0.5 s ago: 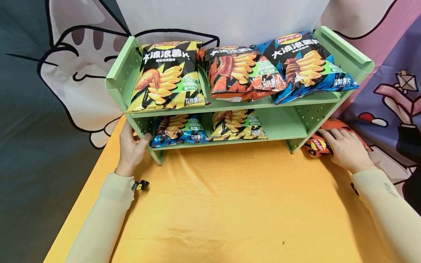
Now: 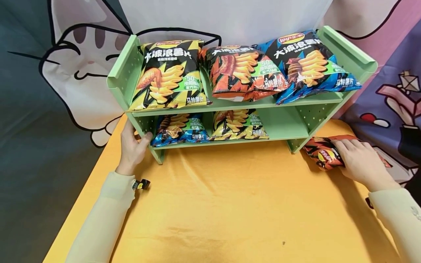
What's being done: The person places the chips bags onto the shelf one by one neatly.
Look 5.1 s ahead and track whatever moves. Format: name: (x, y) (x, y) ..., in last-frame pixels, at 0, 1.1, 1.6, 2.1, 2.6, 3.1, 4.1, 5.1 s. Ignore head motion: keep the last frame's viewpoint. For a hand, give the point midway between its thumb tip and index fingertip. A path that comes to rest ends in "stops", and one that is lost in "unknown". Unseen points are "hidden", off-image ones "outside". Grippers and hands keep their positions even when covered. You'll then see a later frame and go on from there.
red and black Lay's chips bag: (343, 152) (316, 176) (278, 188) (247, 191) (246, 183) (246, 183) (246, 183) (258, 193)
right hand: (339, 155) (316, 172) (289, 182) (256, 183) (251, 177) (259, 174) (259, 175) (272, 193)

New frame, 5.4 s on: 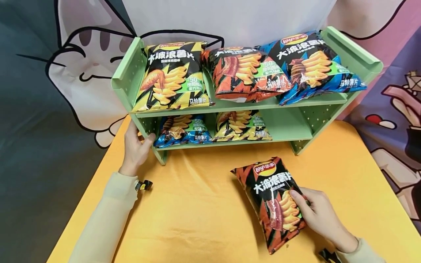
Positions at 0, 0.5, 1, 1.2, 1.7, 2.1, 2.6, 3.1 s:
red and black Lay's chips bag: (274, 201) (306, 181) (307, 139) (301, 131) (294, 124) (287, 118) (282, 116) hidden
right hand: (292, 198) (335, 185) (334, 147) (326, 137) (314, 117) (306, 109) (301, 115) unknown

